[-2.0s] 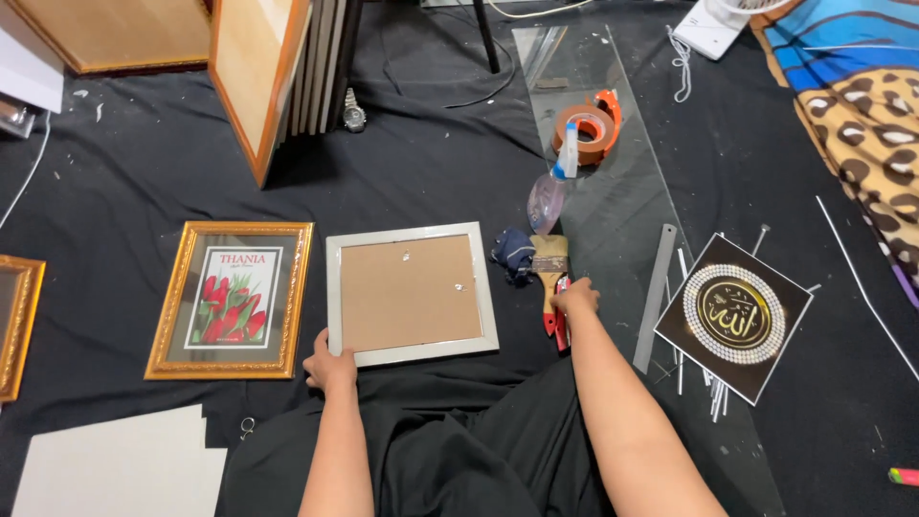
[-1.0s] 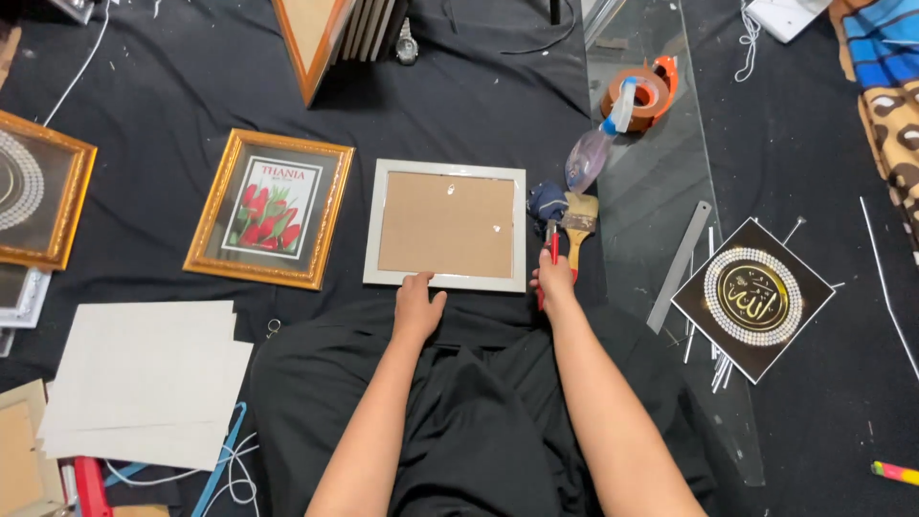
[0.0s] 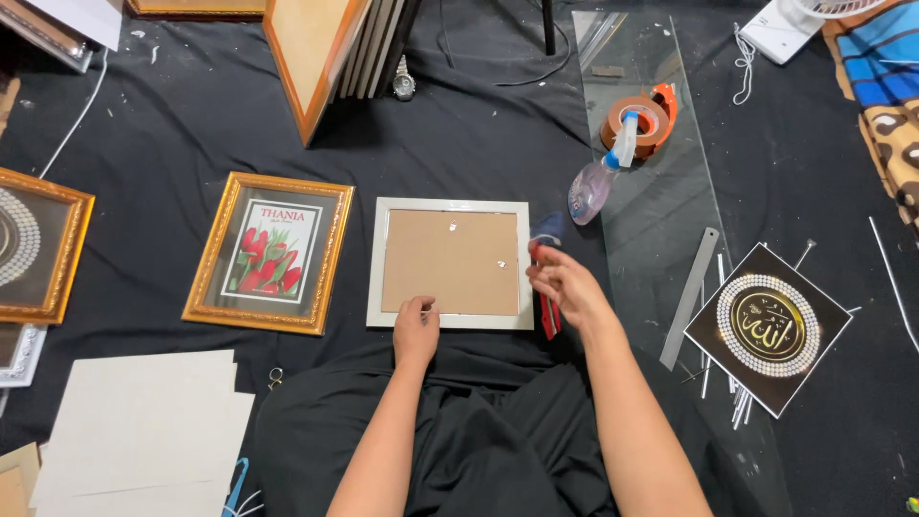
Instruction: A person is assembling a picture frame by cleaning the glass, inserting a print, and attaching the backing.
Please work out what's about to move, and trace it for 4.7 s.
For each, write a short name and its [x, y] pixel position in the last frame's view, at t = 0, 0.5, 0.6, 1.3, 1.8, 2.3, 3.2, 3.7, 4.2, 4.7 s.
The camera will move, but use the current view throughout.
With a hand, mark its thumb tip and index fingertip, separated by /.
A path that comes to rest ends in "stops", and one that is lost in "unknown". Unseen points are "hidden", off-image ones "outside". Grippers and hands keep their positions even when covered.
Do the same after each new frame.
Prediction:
red-handled paintbrush: [546, 264] [535, 313] [537, 321] [527, 320] [526, 318] [525, 314] [522, 311] [517, 330] [520, 315] [519, 311]
left hand: [434, 310]/[431, 302] [444, 336]/[434, 301] [445, 340]/[436, 301] [457, 353]/[440, 300] [464, 360]/[441, 300] stops
right hand: [548, 274]/[541, 248] [492, 298]/[494, 279] [476, 308]/[488, 290] [466, 318]/[477, 309] [468, 315]/[479, 309] [467, 313]/[476, 306] [464, 308]/[476, 305] [464, 299]/[478, 299] [529, 266]/[520, 274] [522, 264]/[517, 278]

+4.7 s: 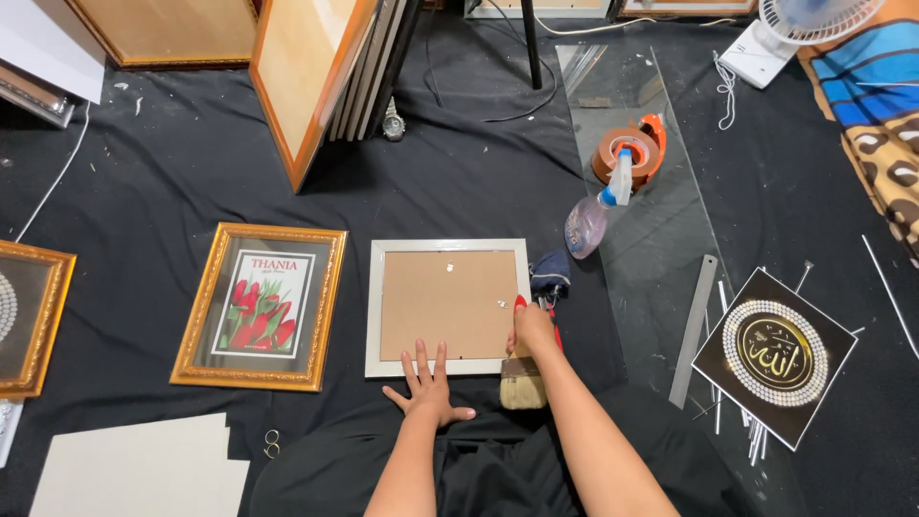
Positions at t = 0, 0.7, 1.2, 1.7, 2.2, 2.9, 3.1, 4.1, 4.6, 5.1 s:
red-handled paintbrush: [521, 358] [531, 361] [563, 299] [499, 261] [502, 257] [501, 257] [499, 257] [499, 255] [495, 262] [486, 282]
left hand: [469, 414]/[438, 345] [477, 391]/[445, 346] [445, 329]/[416, 308] [441, 331]/[411, 303] stops
right hand: [521, 307]/[516, 322] [521, 305]/[523, 311] [511, 289]/[519, 292] [448, 246]/[459, 256] [449, 255]/[462, 254] [448, 252]/[461, 254] [447, 254]/[460, 254] [448, 258]/[455, 254] [450, 259]/[449, 256] [442, 264]/[446, 261]

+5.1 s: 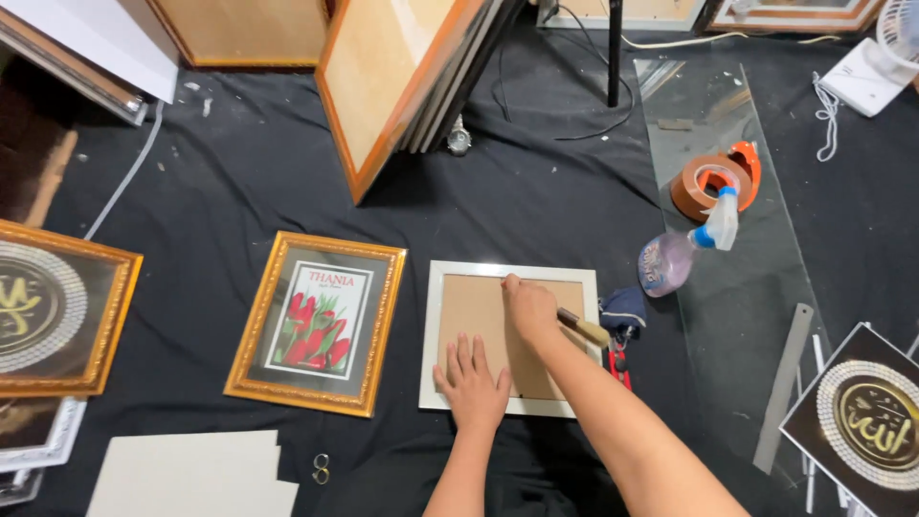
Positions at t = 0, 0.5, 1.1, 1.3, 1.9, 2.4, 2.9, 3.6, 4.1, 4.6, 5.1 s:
red-handled paintbrush: [559, 313] [517, 335] [503, 313] [493, 308] [527, 330] [516, 322] [514, 339] [597, 420] [581, 409] [607, 413] [470, 380]
left hand: [505, 370]/[474, 337] [470, 360]/[445, 322] [463, 337]/[457, 341] [471, 336]/[452, 337] [465, 350]/[435, 308] [462, 351]/[436, 309] [461, 349]/[437, 313] [533, 406]/[493, 354] [532, 408]/[491, 357] [499, 387]/[478, 356] [423, 361]/[423, 371]
right hand: [511, 289]/[516, 286] [475, 324]/[476, 323] [471, 321]/[472, 326] [462, 321]/[473, 322] [476, 308]/[484, 310] [478, 317]/[474, 311] [475, 318]/[474, 316] [585, 361]/[587, 375] [579, 344]/[583, 359] [582, 361]/[591, 362] [470, 362]/[470, 355]

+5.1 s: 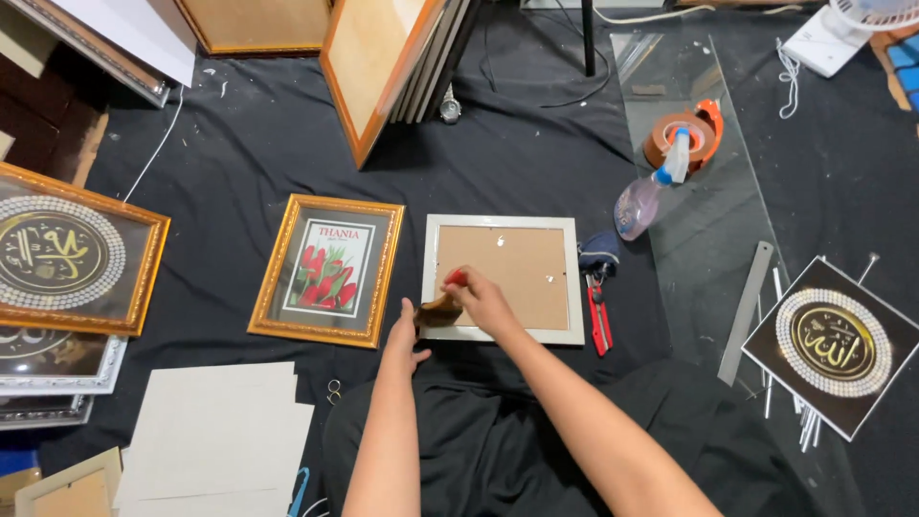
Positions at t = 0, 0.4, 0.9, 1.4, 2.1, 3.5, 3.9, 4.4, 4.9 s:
red-handled paintbrush: [445, 302] [532, 277] [593, 279] [571, 275] [577, 214] [459, 233] [458, 244] [464, 296] [470, 264]
left hand: [406, 293]/[409, 311] [402, 286]/[410, 306] [443, 309]/[417, 310] [453, 348]/[413, 289] [453, 350]/[420, 294] [461, 343]/[415, 296] [461, 339]/[413, 291] stops
right hand: [444, 285]/[444, 281] [523, 269]/[524, 256] [586, 269]/[588, 262] [574, 249]/[581, 251] [580, 187]/[584, 197] [472, 226]/[473, 233] [469, 231]/[471, 241] [473, 269]/[475, 277] [473, 255]/[474, 256]

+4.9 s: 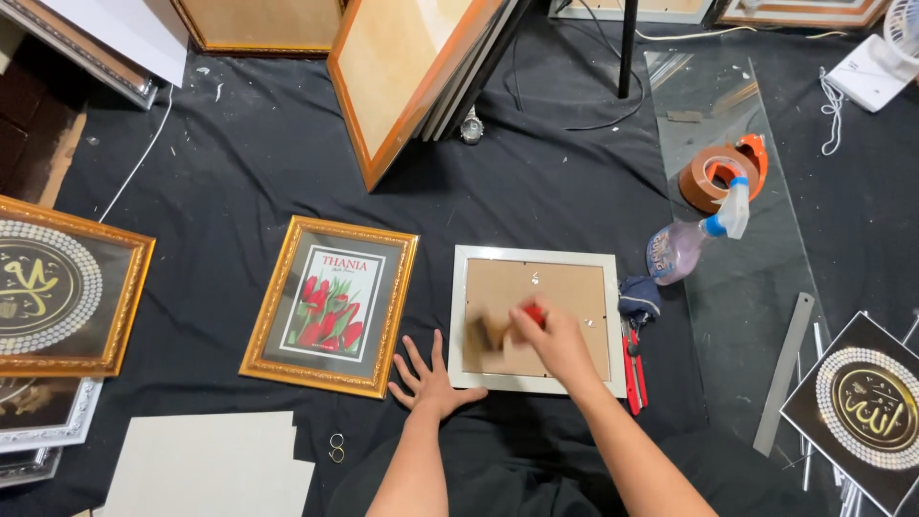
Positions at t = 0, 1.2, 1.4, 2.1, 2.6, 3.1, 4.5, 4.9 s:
red-handled paintbrush: [505, 326] [631, 257] [629, 287] [650, 355] [486, 356] [493, 337] [623, 271] [516, 294]
right hand: [511, 317]/[510, 315] [635, 256]/[643, 256] [625, 276]/[636, 281] [655, 352]/[658, 352] [489, 357]/[489, 346] [504, 315]/[505, 318] [631, 247]/[637, 257] [531, 281]/[531, 283]

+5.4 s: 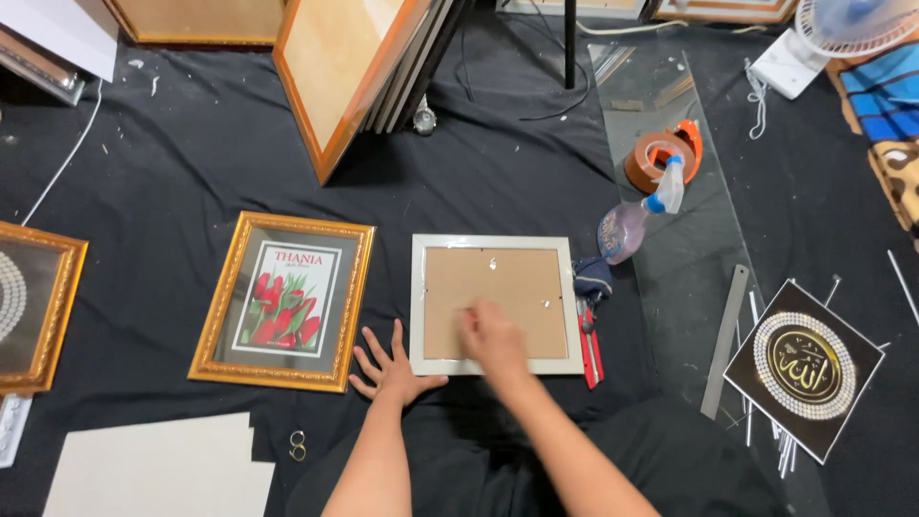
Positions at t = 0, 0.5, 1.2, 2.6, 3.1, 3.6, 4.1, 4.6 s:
red-handled paintbrush: [472, 327] [607, 334] [593, 297] [521, 240] [575, 267] [582, 320] [599, 342] [496, 333]
right hand: [465, 320]/[473, 320] [609, 315]/[616, 322] [597, 280]/[604, 284] [540, 219]/[549, 223] [569, 250]/[581, 258] [586, 287]/[594, 293] [605, 331]/[608, 322] [486, 327]/[485, 310]

